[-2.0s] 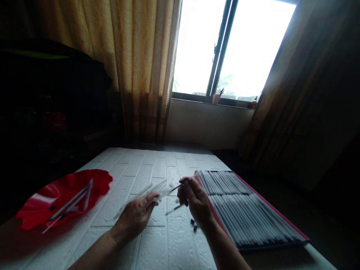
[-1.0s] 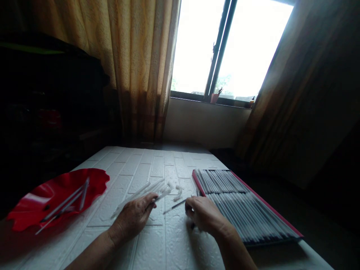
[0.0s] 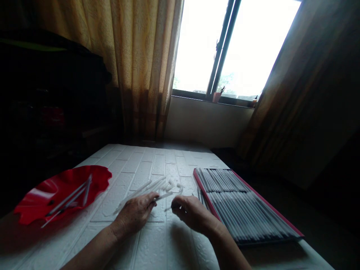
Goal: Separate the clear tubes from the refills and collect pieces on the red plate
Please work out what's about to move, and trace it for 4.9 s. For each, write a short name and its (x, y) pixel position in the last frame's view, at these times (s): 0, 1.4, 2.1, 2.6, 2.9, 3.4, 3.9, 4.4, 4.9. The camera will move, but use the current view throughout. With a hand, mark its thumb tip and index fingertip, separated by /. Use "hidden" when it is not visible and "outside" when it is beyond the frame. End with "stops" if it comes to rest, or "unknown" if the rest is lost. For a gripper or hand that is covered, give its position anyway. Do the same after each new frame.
clear pen tube: (162, 197) (164, 198) (166, 201) (165, 198) (165, 200) (164, 199) (164, 198) (165, 197) (169, 194)
small black end plug: (173, 208) (174, 195) (174, 196) (175, 196) (174, 196) (174, 196) (175, 194) (176, 193) (183, 190)
right hand: (176, 210)/(172, 213) (176, 197)/(172, 198) (175, 194)/(179, 208) (176, 197)/(176, 201) (175, 193)/(178, 207) (175, 195)/(175, 200) (174, 195)/(173, 197) (174, 191)/(176, 197) (184, 188)/(183, 190)

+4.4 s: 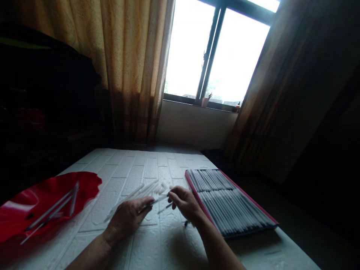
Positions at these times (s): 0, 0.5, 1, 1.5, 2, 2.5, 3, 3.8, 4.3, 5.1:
clear pen tube: (159, 200) (162, 196) (207, 179) (255, 199) (257, 201) (203, 184) (196, 187) (188, 196) (185, 203) (184, 199)
small black end plug: (169, 195) (176, 191) hidden hidden hidden hidden hidden hidden hidden hidden
left hand: (150, 206)/(156, 202) (151, 201)/(152, 204) (152, 205)/(155, 198) (150, 205)/(154, 198) (151, 206)/(154, 201) (151, 212)/(155, 213) (171, 197)/(170, 196) (172, 198)/(174, 196) (176, 203)/(178, 206) (176, 201)/(177, 197)
right hand: (167, 193)/(169, 198) (177, 189)/(176, 192) (220, 186)/(216, 186) (267, 206)/(264, 208) (271, 209)/(267, 211) (217, 189)/(213, 188) (210, 192)/(206, 190) (205, 195)/(200, 196) (196, 205)/(198, 213) (197, 200)/(195, 205)

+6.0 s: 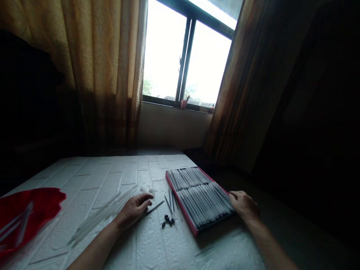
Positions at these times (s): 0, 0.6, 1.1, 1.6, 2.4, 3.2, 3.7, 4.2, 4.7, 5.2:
black pen refill: (155, 208) (155, 208) (155, 208) (155, 208) (143, 205) (135, 190) (134, 198) (133, 201) (122, 196) (151, 191)
clear pen tube: hidden hidden hidden hidden (119, 205) (122, 209) (125, 214) (124, 216) (122, 211) (121, 207)
left hand: (152, 201)/(154, 199) (146, 188)/(148, 190) (112, 209)/(114, 208) (106, 213)/(108, 217) (118, 205)/(117, 204) (120, 214)/(127, 206) (123, 218)/(130, 211) (126, 219)/(130, 216) (125, 214)/(129, 211) (123, 210)/(124, 207)
right hand: (231, 194)/(228, 194) (172, 186)/(167, 186) (156, 186)/(151, 186) (156, 186)/(152, 187) (156, 208)/(150, 208) (149, 199)/(145, 203) (146, 208)/(142, 214) (156, 180)/(146, 190) (132, 206)/(130, 205) (156, 179)/(157, 181)

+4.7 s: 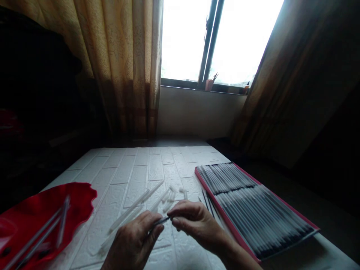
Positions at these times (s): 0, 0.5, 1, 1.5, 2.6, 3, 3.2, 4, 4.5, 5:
black pen refill: (163, 221) (206, 217) (193, 244) (196, 235) hidden hidden hidden hidden hidden hidden
clear pen tube: (157, 223) (155, 216) (159, 222) (160, 228) (155, 217) (158, 228) (159, 228) (162, 230) stops
small black end plug: hidden hidden hidden hidden hidden hidden (194, 213) (170, 225) stops
left hand: (161, 228)/(165, 222) (158, 222)/(158, 215) (160, 224)/(164, 219) (166, 231)/(171, 228) (156, 222)/(159, 215) (160, 231)/(164, 226) (161, 232)/(166, 226) (161, 234)/(168, 230) (162, 234)/(168, 230) (162, 232)/(166, 235)
right hand: (171, 222)/(167, 218) (198, 185)/(195, 185) (166, 223)/(172, 218) (177, 206)/(171, 219) (201, 210)/(197, 213) (208, 224)/(206, 226) (196, 216)/(195, 218) (173, 231)/(169, 230) (172, 233)/(167, 229) (168, 220)/(174, 235)

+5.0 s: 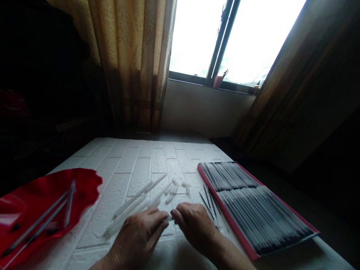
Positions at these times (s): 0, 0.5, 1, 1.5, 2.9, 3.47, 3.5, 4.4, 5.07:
clear pen tube: (167, 219) (166, 217) (166, 216) (167, 217) (168, 209) (168, 209) (169, 209) (174, 215) (203, 201)
small black end plug: (173, 217) (171, 215) (172, 215) (174, 215) (180, 207) (181, 207) (182, 207) hidden hidden
left hand: (166, 222)/(169, 224) (164, 220)/(169, 220) (163, 220)/(168, 220) (164, 221)/(168, 220) (158, 212)/(160, 213) (158, 214)/(162, 212) (158, 214)/(162, 213) (155, 212)/(159, 209) (148, 204)/(153, 197)
right hand: (172, 211)/(176, 225) (175, 217)/(174, 220) (175, 218)/(173, 217) (174, 220)/(173, 219) (181, 206)/(181, 210) (180, 201)/(185, 216) (180, 201)/(185, 216) (195, 222)/(194, 225) (221, 216)/(218, 219)

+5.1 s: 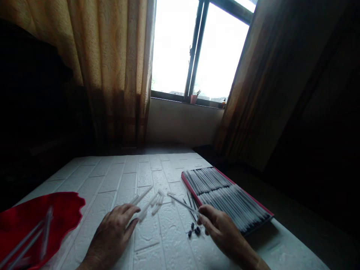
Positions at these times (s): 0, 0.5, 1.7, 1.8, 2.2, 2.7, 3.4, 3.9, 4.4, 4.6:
clear pen tube: (184, 205) (179, 198) (166, 221) (165, 227) (162, 241) (162, 242) (168, 231) (249, 197) (246, 195) (244, 193)
left hand: (134, 218)/(140, 211) (150, 217)/(154, 214) (144, 226)/(152, 220) (145, 230)/(153, 227) (145, 242)/(151, 243) (145, 245)/(151, 247) (145, 238)/(153, 222) unknown
right hand: (199, 215)/(197, 219) (191, 211)/(187, 208) (185, 222)/(179, 219) (182, 228)/(176, 225) (177, 245)/(175, 248) (176, 243)/(177, 252) (187, 232)/(183, 234) (257, 202)/(255, 202) (253, 202)/(251, 202) (252, 201)/(251, 202)

